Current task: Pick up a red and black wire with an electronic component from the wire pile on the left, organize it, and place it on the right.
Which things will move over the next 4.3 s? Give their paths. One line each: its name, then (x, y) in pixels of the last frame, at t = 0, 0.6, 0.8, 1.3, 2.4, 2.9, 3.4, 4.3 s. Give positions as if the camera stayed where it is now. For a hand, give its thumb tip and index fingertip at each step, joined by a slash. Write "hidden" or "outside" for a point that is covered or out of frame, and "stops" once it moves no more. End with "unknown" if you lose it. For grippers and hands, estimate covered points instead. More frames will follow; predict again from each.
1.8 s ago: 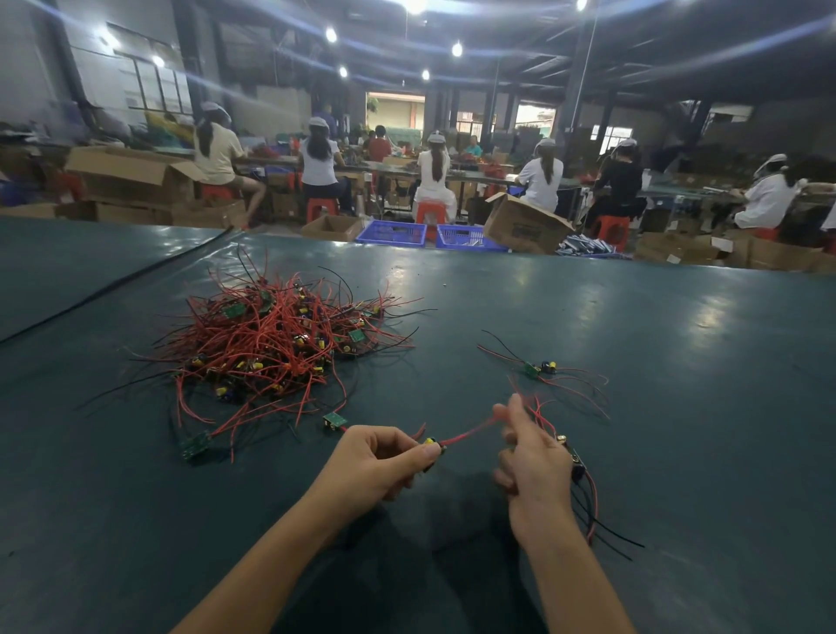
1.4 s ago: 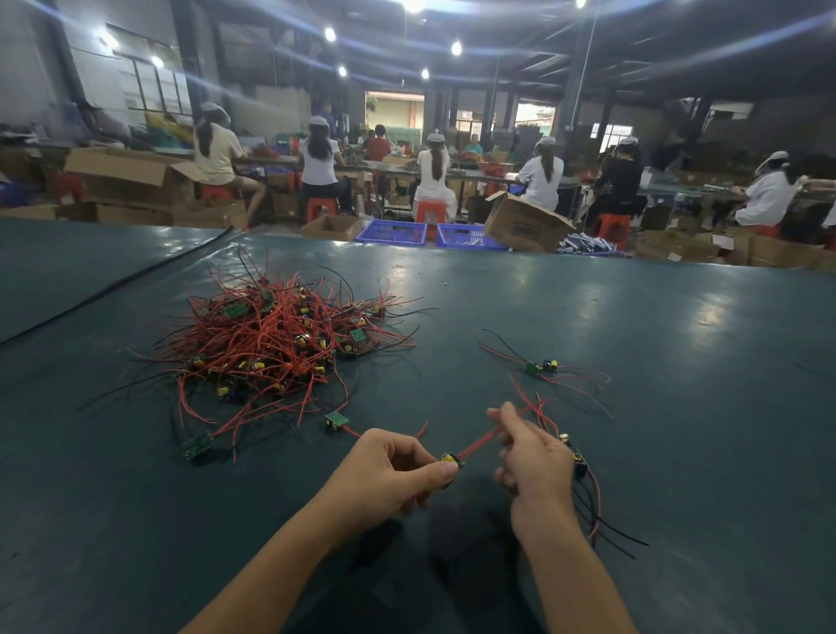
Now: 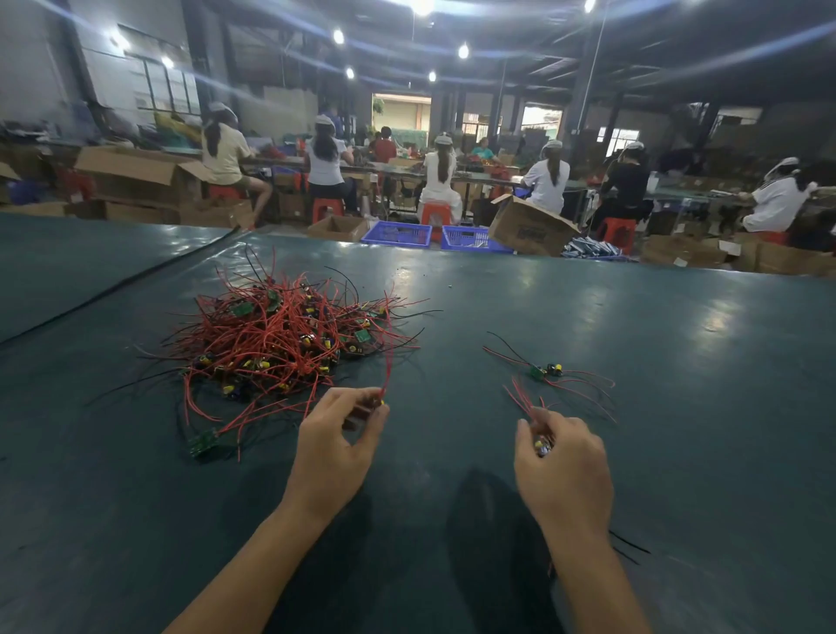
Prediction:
red and black wire with circuit board: (355, 410) (433, 444) (437, 451) (429, 446) (423, 443) (415, 424) (401, 407) (428, 445)
left hand: (381, 409)/(385, 393) (424, 429)/(424, 427) (439, 432)/(422, 446) (440, 434)/(435, 453) (437, 428)/(429, 455) (427, 415)/(426, 434) (388, 394)/(407, 405) (442, 416)/(443, 454)
right hand: (525, 421)/(530, 409) (449, 420)/(430, 436) (446, 423)/(433, 436) (453, 416)/(444, 432) (503, 410)/(489, 413) (519, 398)/(509, 399) (540, 392)/(513, 397) (430, 419)/(419, 429)

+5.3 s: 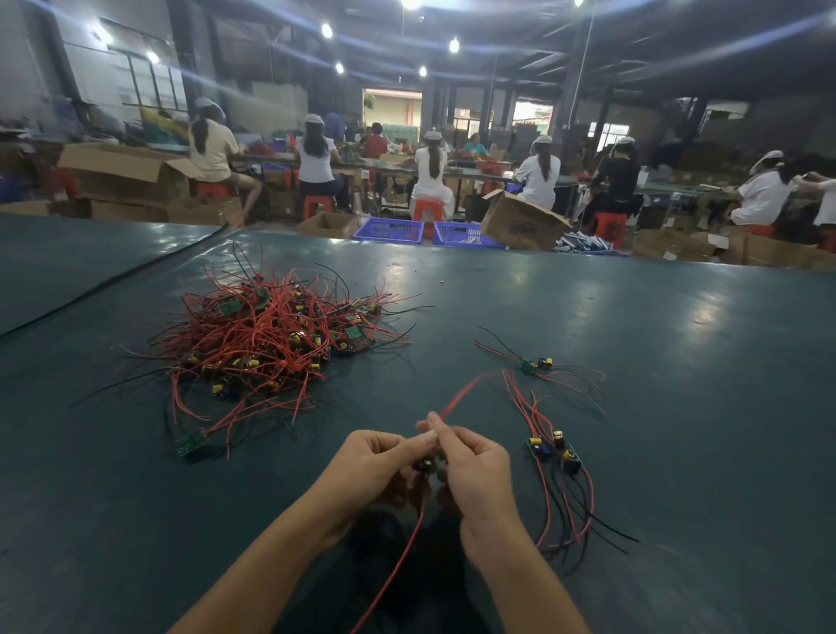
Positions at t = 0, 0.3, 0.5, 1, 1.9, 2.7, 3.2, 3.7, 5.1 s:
red and black wire with circuit board: (425, 463) (442, 482) (431, 450) (500, 440) (520, 438) stops
red and black wire with circuit board: hidden hidden hidden hidden (339, 403) (405, 427) (414, 433) (390, 423) (417, 429)
left hand: (443, 436)/(429, 473) (464, 460)/(444, 498) (441, 425)/(445, 462) (379, 413)/(378, 413) (384, 426)/(371, 455) (389, 422)/(379, 405) (378, 445)/(401, 427) (418, 426)/(415, 413) (418, 414)/(425, 428)
right hand: (421, 413)/(410, 428) (507, 395)/(493, 402) (492, 386)/(471, 408) (485, 402)/(477, 429) (411, 426)/(403, 413) (441, 435)/(433, 415) (415, 461)/(405, 451) (447, 411)/(437, 398) (427, 417)/(417, 430)

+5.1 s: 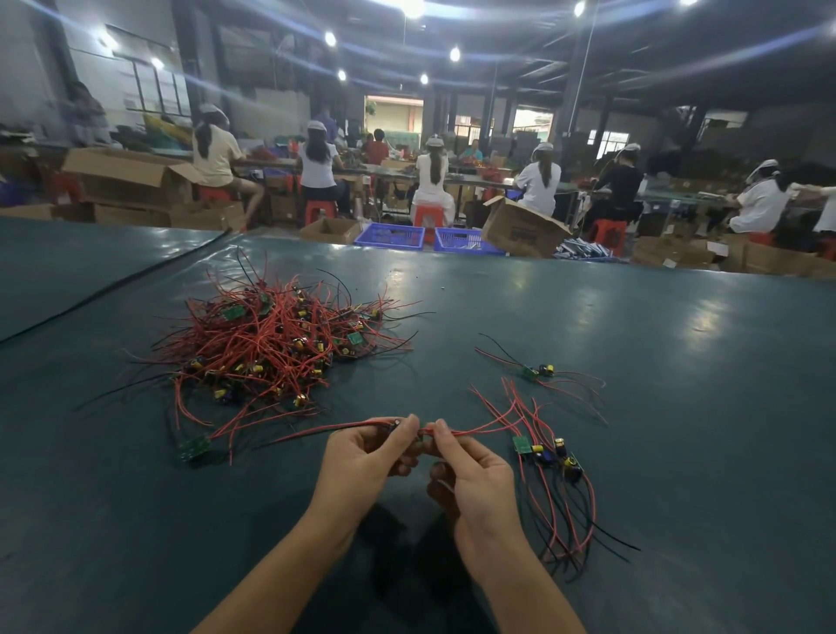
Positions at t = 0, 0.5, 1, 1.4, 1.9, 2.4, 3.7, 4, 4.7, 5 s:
red and black wire with circuit board: (421, 435) (420, 430) (418, 433) (395, 406) (393, 431) (424, 417) (425, 424) (421, 423) (541, 436) (541, 436)
left hand: (421, 421)/(428, 435) (420, 423)/(427, 435) (420, 425)/(427, 439) (392, 402)/(400, 410) (399, 393)/(415, 447) (416, 429)/(438, 464) (425, 422)/(435, 444) (424, 424)/(436, 444) (381, 408)/(401, 422) (304, 411)/(295, 389)
right hand: (430, 423)/(420, 436) (498, 405)/(494, 416) (494, 410)/(488, 413) (495, 400)/(479, 400) (440, 408)/(406, 433) (454, 409)/(429, 414) (490, 401)/(477, 403) (427, 413)/(412, 439) (552, 427)/(529, 422) (529, 414)/(512, 407)

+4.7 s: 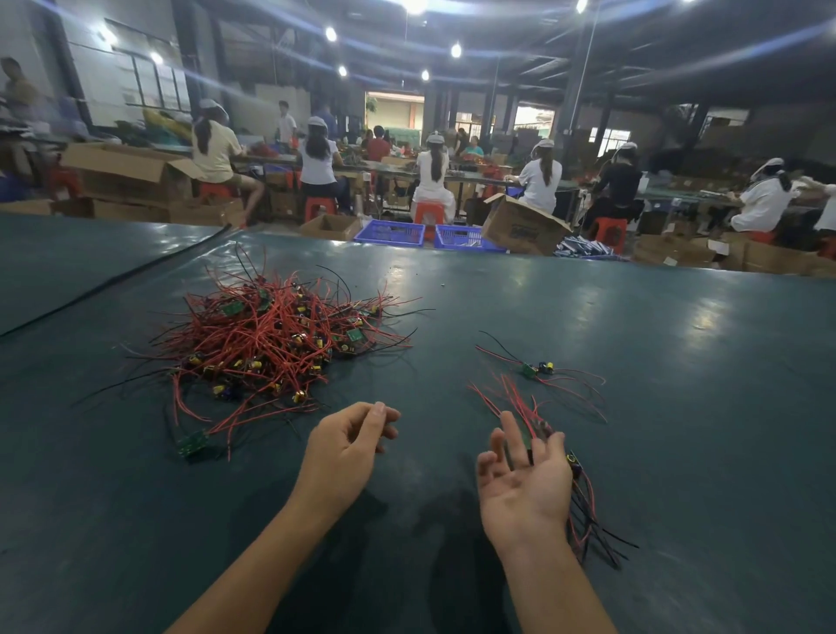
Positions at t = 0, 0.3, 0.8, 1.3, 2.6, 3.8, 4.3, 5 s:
red and black wire with circuit board: (299, 395) (299, 395) (296, 397) (358, 423) (421, 425) (413, 440) (404, 435) (355, 402)
left hand: (380, 404)/(400, 419) (302, 407)/(293, 385) (290, 410)/(283, 409) (337, 380)/(330, 387) (414, 418)/(410, 432) (426, 418)/(417, 461) (413, 416)/(411, 455) (352, 385)/(374, 404)
right hand: (552, 424)/(528, 419) (529, 411)/(512, 404) (512, 412)/(502, 408) (469, 414)/(465, 407) (431, 421)/(415, 435) (481, 403)/(467, 413) (498, 403)/(478, 408) (407, 440)/(412, 401)

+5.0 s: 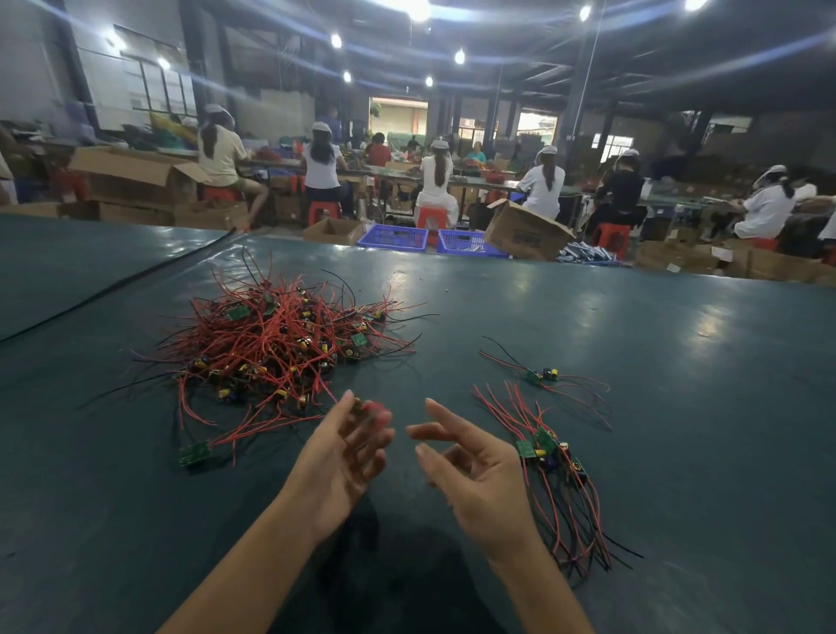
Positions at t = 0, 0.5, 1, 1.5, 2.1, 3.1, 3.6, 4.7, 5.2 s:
red and black wire with circuit board: (362, 409) (411, 454) (407, 434) (423, 446) (401, 434) (412, 448) (391, 425) hidden hidden
red and black wire with circuit board: (195, 455) (195, 455) (195, 455) (195, 455) (195, 455) (195, 455) (195, 455) hidden (396, 443)
left hand: (358, 391)/(379, 410) (424, 437)/(425, 474) (438, 426)/(428, 459) (435, 431)/(433, 472) (426, 433)/(409, 465) (439, 447)/(423, 477) (414, 420)/(398, 453) (307, 384)/(301, 397) (365, 383)/(382, 385)
right hand: (413, 447)/(418, 408) (415, 434)/(402, 457) (428, 426)/(411, 432) (436, 424)/(422, 432) (481, 409)/(476, 421) (453, 420)/(426, 431) (448, 414)/(428, 440) (501, 435)/(505, 431) (430, 430)/(412, 457)

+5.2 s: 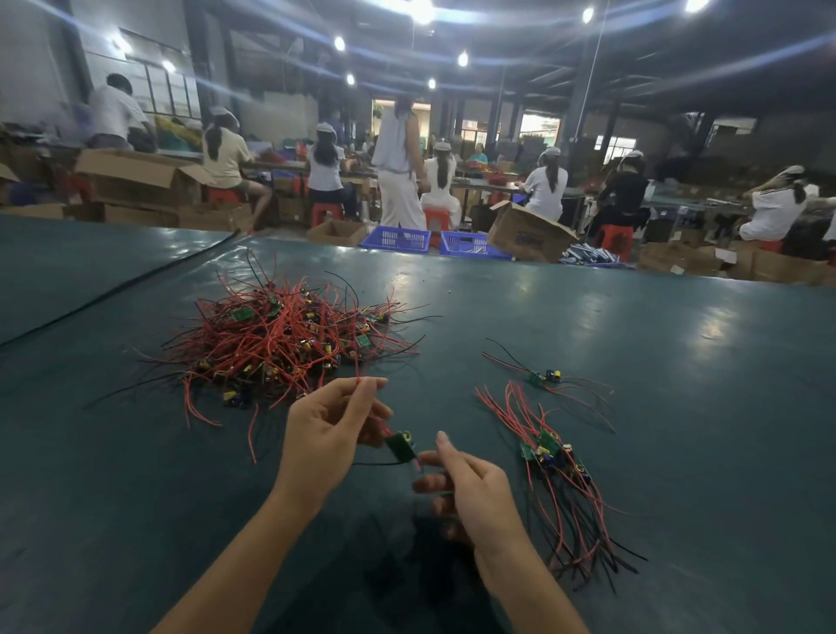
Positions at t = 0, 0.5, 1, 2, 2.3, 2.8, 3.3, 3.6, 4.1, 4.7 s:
red and black wire with circuit board: (401, 446) (430, 456) (425, 438) (415, 449) (400, 440) (407, 445) (401, 439) (433, 449) (482, 430) (543, 444)
left hand: (370, 385)/(386, 387) (399, 403)/(407, 421) (408, 417)/(394, 426) (439, 424)/(439, 459) (427, 421)/(422, 469) (439, 425)/(434, 468) (420, 413)/(429, 462) (407, 410)/(419, 485) (361, 380)/(373, 427) (304, 423)/(292, 392)
right hand: (434, 432)/(416, 460) (440, 436)/(449, 419) (451, 433)/(456, 416) (439, 431)/(417, 437) (508, 418)/(492, 420) (432, 430)/(418, 444) (488, 408)/(467, 429) (457, 422)/(425, 462) (504, 421)/(478, 439) (551, 423)/(527, 432)

